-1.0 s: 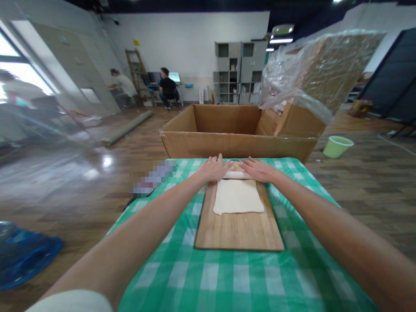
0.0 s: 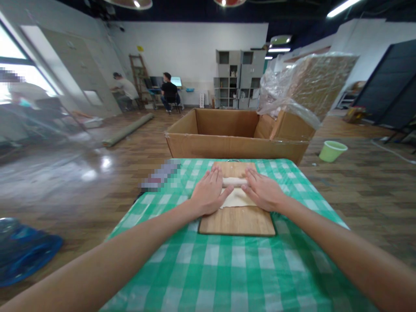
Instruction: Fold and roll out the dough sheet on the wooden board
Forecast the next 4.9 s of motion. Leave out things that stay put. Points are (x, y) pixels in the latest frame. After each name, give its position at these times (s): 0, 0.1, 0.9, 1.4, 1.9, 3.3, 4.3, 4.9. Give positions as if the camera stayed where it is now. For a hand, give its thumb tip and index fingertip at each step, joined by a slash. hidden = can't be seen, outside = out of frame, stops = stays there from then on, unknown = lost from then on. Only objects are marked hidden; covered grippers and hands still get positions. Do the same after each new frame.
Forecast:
white rolling pin: (235, 182) (235, 182) (235, 177) (236, 187) (235, 180) (232, 184) (238, 198) (235, 179)
left hand: (232, 187)/(222, 171) (232, 189)/(222, 172) (229, 169)/(228, 165) (235, 207)/(226, 181) (231, 179)/(228, 175) (233, 192)/(226, 179) (238, 203)/(229, 184) (230, 168)/(232, 163)
right hand: (243, 186)/(245, 172) (243, 189)/(244, 172) (239, 170)/(241, 167) (245, 203)/(247, 179) (239, 177)/(242, 175) (238, 179)/(237, 177) (240, 209)/(245, 185) (237, 166)/(233, 163)

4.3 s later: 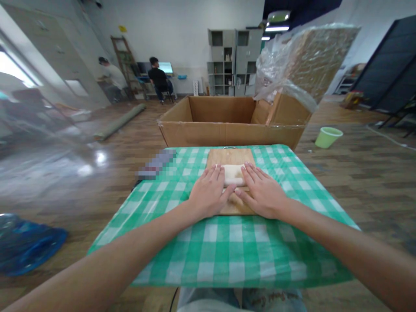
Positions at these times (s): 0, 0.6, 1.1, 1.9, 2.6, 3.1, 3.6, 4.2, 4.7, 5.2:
white rolling pin: (233, 182) (231, 166) (233, 173) (233, 172) (233, 174) (233, 188) (232, 168) (232, 185) (233, 186) (234, 190)
left hand: (234, 186)/(225, 170) (226, 155)/(228, 150) (232, 167)/(227, 159) (232, 165)/(224, 156) (230, 169)/(224, 162) (235, 201)/(226, 177) unknown
right hand: (236, 192)/(241, 170) (232, 153)/(229, 150) (235, 168)/(237, 161) (234, 167)/(233, 165) (234, 171)/(236, 161) (238, 208)/(240, 177) (233, 167)/(232, 159) (237, 193)/(241, 171) (237, 200)/(240, 174) (240, 225)/(242, 184)

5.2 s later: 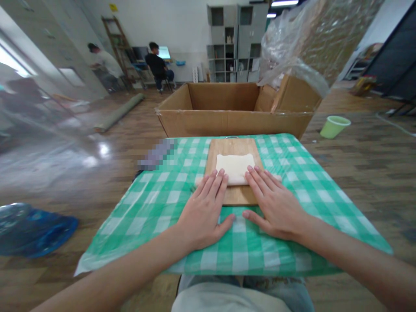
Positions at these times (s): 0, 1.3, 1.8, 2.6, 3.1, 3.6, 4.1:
white rolling pin: (237, 180) (266, 171) (246, 144) (235, 179) (232, 163) (232, 165) (230, 153)
left hand: (235, 217)/(230, 179) (219, 174)/(217, 166) (221, 175)/(220, 166) (228, 173)/(227, 165) (226, 150)/(222, 145) (227, 158)/(225, 150) (224, 131)/(222, 134)
right hand: (243, 216)/(245, 174) (275, 181)/(276, 184) (251, 159)/(253, 157) (235, 183)/(243, 180) (235, 153)/(238, 149) (236, 160)/(239, 149) (235, 138)/(236, 138)

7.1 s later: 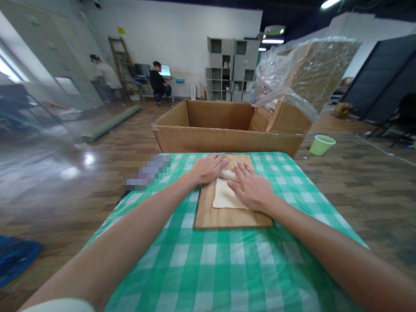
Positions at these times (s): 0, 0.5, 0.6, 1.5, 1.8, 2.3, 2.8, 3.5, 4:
white rolling pin: (229, 175) (230, 170) (230, 169) (230, 184) (229, 184) (228, 172) (231, 183) (230, 177) (232, 177)
left hand: (226, 163)/(227, 160) (226, 162)/(229, 159) (225, 161)/(229, 157) (227, 196)/(219, 176) (227, 197)/(219, 179) (222, 170)/(219, 164) (230, 193)/(219, 174) (230, 176)/(220, 170) (227, 174)/(224, 170)
right hand: (229, 182)/(235, 167) (234, 164)/(232, 159) (235, 163)/(231, 158) (238, 204)/(240, 178) (238, 203)/(239, 179) (233, 170)/(234, 165) (237, 196)/(241, 176) (237, 175)/(237, 169) (237, 172)/(238, 170)

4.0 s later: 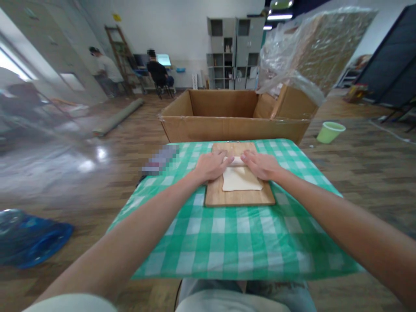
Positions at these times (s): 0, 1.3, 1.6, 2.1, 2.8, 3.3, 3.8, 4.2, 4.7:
white rolling pin: (237, 162) (236, 162) (239, 159) (239, 166) (235, 170) (241, 173) (244, 170) (245, 161) (245, 173)
left hand: (232, 159)/(228, 156) (232, 153)/(228, 147) (235, 147)/(228, 141) (237, 166)/(226, 153) (240, 191)/(226, 168) (249, 209)/(236, 175) (244, 182)/(235, 164) (240, 160)/(238, 155) (245, 201)/(236, 171)
right hand: (241, 157)/(242, 157) (245, 159)/(242, 153) (246, 148)/(243, 148) (249, 169)/(249, 153) (235, 155)/(233, 151) (245, 163)/(244, 152) (257, 180)/(254, 161) (251, 156)/(250, 157) (256, 189)/(254, 165)

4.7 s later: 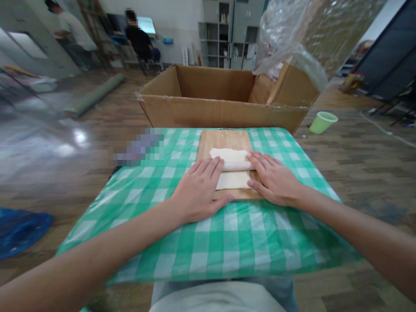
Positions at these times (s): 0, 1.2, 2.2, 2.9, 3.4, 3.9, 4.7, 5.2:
white rolling pin: (235, 166) (234, 169) (230, 175) (242, 188) (241, 185) (233, 175) (242, 192) (238, 186)
left hand: (234, 197)/(226, 163) (230, 189)/(220, 158) (232, 191)/(223, 167) (227, 197)/(228, 170) (228, 190)/(227, 166) (234, 166)/(228, 153) (226, 215)/(231, 181) (229, 198)/(225, 174)
right hand: (247, 183)/(246, 157) (250, 191)/(249, 160) (227, 165)/(226, 151) (232, 201)/(232, 172) (233, 195)/(231, 169) (234, 165)/(230, 153) (241, 209)/(233, 176) (232, 198)/(228, 171)

